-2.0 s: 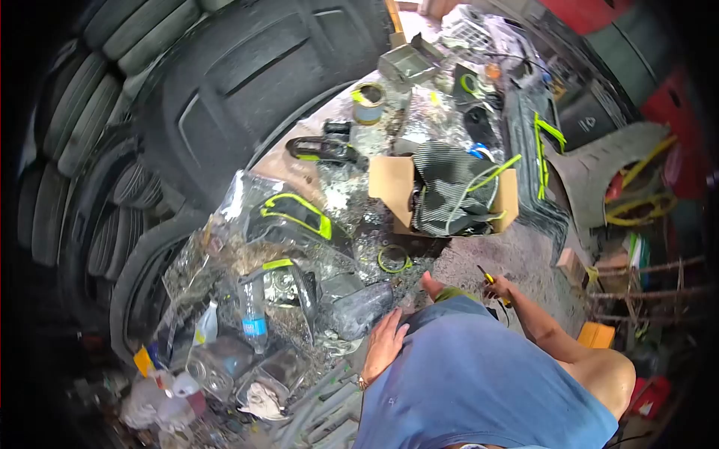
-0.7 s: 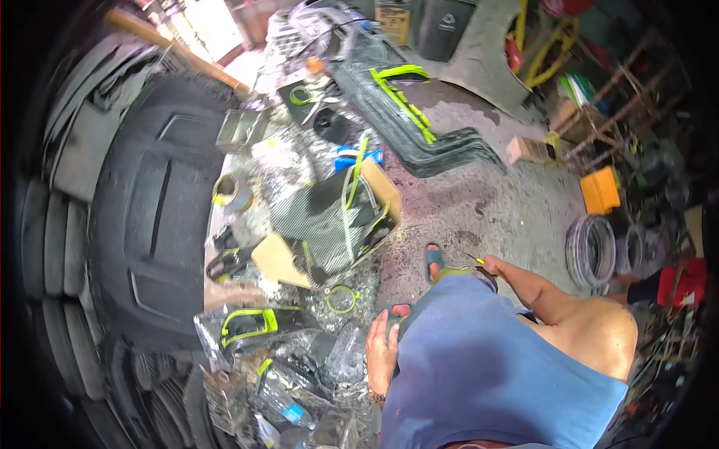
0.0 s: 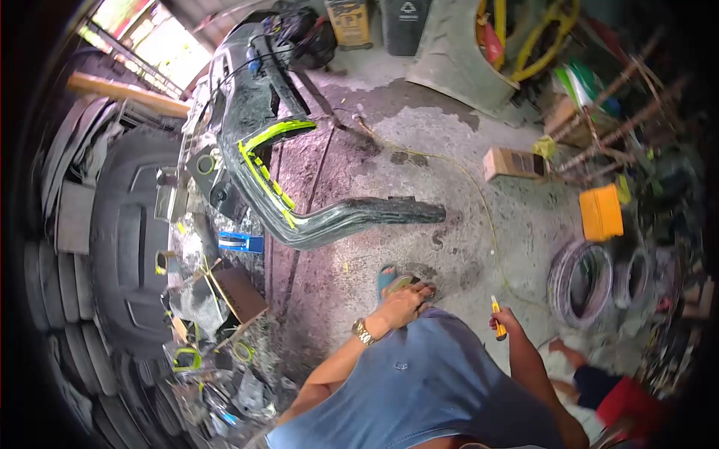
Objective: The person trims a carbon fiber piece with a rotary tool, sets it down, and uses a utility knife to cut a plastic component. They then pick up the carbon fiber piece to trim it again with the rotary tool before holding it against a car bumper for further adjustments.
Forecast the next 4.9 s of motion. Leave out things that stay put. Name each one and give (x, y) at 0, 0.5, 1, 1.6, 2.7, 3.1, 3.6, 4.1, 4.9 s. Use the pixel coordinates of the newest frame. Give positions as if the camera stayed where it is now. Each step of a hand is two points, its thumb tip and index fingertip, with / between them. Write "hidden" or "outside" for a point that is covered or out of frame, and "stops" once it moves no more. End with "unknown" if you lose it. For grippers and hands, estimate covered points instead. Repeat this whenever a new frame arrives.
yellow utility knife: (498, 320) (532, 212) (507, 131) (348, 109) (215, 82) stops
curved carbon fiber piece: (169, 176) (169, 176) (169, 176) (169, 176) (169, 176) (169, 176) (168, 182) (156, 189) (241, 39)
black rotary tool handpiece on flexible shaft: hidden hidden hidden hidden (216, 57) (216, 57) (196, 87) (199, 92) (239, 10)
left hand: (428, 305)/(432, 289) (498, 193)/(495, 179) (477, 130)/(462, 124) (422, 106)/(407, 106) (205, 101)/(200, 103) (178, 179)/(180, 187) (177, 199)/(185, 201) (174, 199)/(176, 196) (266, 45)/(263, 52)
right hand: (489, 315)/(490, 315) (529, 208)/(530, 212) (510, 133)/(510, 133) (360, 102)/(347, 102) (218, 73)/(211, 78) (227, 61)/(221, 64) (216, 82)/(216, 82) (211, 93)/(214, 91) (246, 25)/(241, 33)

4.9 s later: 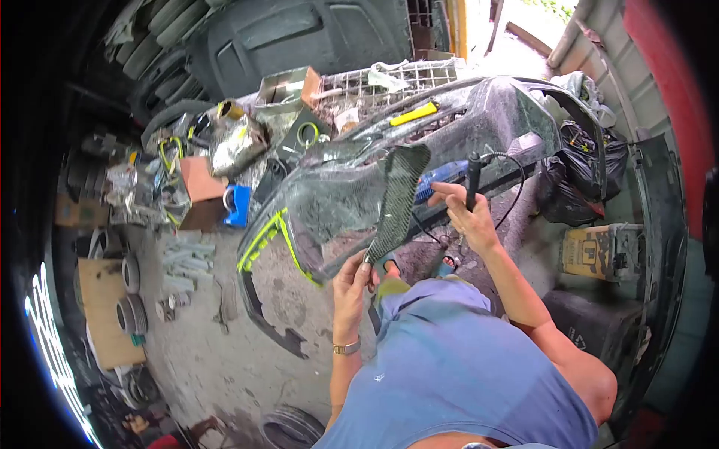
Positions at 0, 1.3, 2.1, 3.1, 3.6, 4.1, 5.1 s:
curved carbon fiber piece: (397, 202) (341, 256) (314, 266) (319, 287) (322, 286) stops
black rotary tool handpiece on flexible shaft: (473, 183) (445, 191) (413, 187) (307, 265) (308, 269) (311, 268) (304, 263)
left hand: (365, 263)/(368, 250) (356, 261)/(351, 240) (309, 254)/(309, 242) (341, 292)/(329, 279) (345, 290)/(322, 275) stops
right hand: (448, 196)/(435, 185) (438, 198)/(434, 180) (420, 193)/(419, 177) (320, 277)/(320, 261) (323, 280)/(321, 265) (324, 282)/(323, 265) (318, 274)/(319, 257)

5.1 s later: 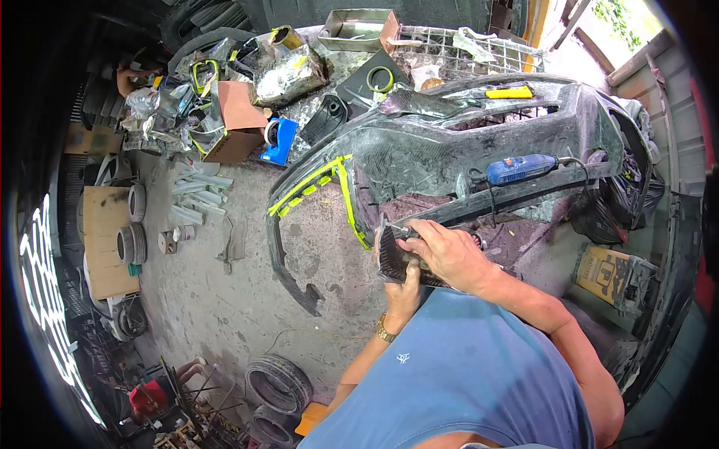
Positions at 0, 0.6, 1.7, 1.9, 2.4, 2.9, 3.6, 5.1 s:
black rotary tool handpiece on flexible shaft: (411, 235) (412, 236) (420, 241) (411, 254) (408, 254) (409, 259) (409, 261) (406, 251)
right hand: (410, 247)/(414, 227) (410, 247)/(413, 228) (418, 252)/(418, 231) (413, 267)/(410, 246) (411, 267)/(409, 245) (411, 271)/(409, 248) (415, 273)/(409, 247) (410, 264)/(405, 243)

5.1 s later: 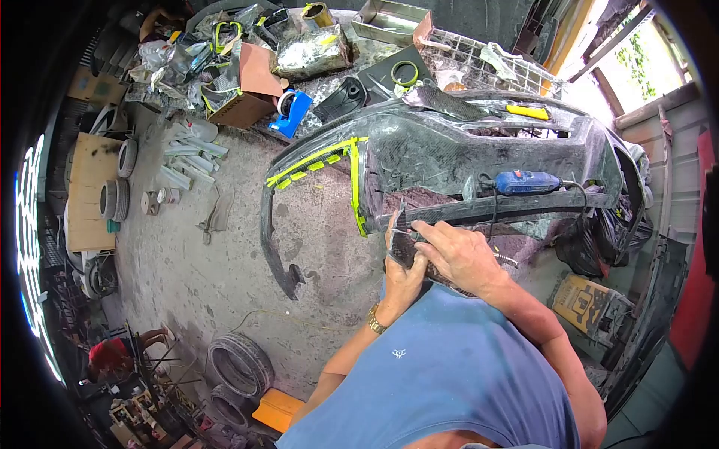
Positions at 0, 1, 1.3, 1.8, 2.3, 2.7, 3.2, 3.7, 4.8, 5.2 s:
curved carbon fiber piece: (402, 246) (400, 245) (401, 245) (403, 244) (403, 242) (403, 243) (379, 214) (384, 215) (388, 222) (386, 221)
black rotary tool handpiece on flexible shaft: (420, 237) (416, 238) (417, 240) (420, 241) (420, 242) (433, 230) (405, 241) (405, 245) (410, 254) (408, 256)
left hand: (422, 254)/(398, 223) (421, 254)/(397, 225) (421, 254)/(399, 226) (424, 253)/(401, 221) (427, 246)/(411, 226) (412, 243)/(387, 210) (396, 227)/(369, 191) (407, 234)/(377, 194) (410, 240)/(376, 198) (403, 234)/(376, 199)
right hand: (422, 251)/(420, 228) (416, 252)/(415, 230) (418, 254)/(415, 232) (423, 254)/(421, 228) (425, 255)/(422, 228) (435, 247)/(433, 218) (409, 254)/(407, 232) (407, 260)/(401, 236) (413, 264)/(410, 245) (412, 268)/(404, 250)

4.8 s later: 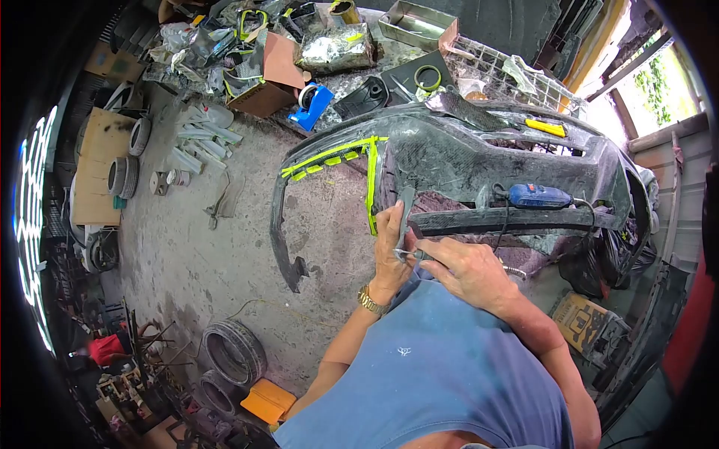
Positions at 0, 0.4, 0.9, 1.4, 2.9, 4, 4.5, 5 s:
black rotary tool handpiece on flexible shaft: (424, 256) (422, 257) (421, 255) (422, 256) (417, 251) (427, 226) (420, 240) (422, 240)
left hand: (424, 242)/(394, 198) (418, 236)/(395, 199) (416, 237)/(395, 201) (419, 244)/(394, 201) (403, 240)/(391, 199) (415, 235)/(401, 196) (416, 240)/(405, 198) (412, 232)/(405, 192)
right hand: (426, 266)/(424, 247) (424, 269)/(418, 251) (424, 265)/(420, 247) (425, 268)/(420, 247) (422, 262)/(419, 237) (427, 239)/(426, 213) (425, 252)/(423, 228) (426, 253)/(424, 231)

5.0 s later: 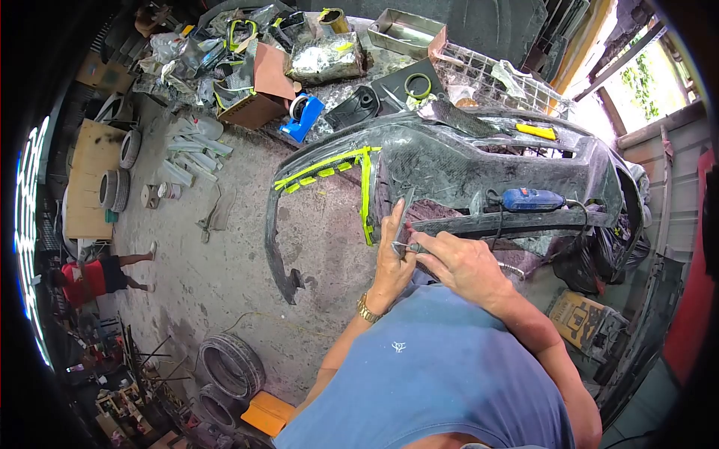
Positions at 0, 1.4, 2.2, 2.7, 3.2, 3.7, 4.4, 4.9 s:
curved carbon fiber piece: (403, 228) (386, 239) (365, 228) (365, 227) (363, 222) stops
black rotary tool handpiece on flexible shaft: (420, 249) (428, 196) (392, 185) (386, 182) (389, 178) (393, 176) (389, 181) (393, 176)
left hand: (410, 242)/(402, 202) (386, 234)/(389, 215) (366, 221)/(371, 205) stops
right hand: (425, 262)/(422, 241) (419, 208)/(425, 187) (383, 192)/(388, 171) (379, 192)/(388, 172) (381, 187)/(386, 166) (383, 184)/(389, 165) (381, 191)/(387, 170) (386, 186)/(393, 166)

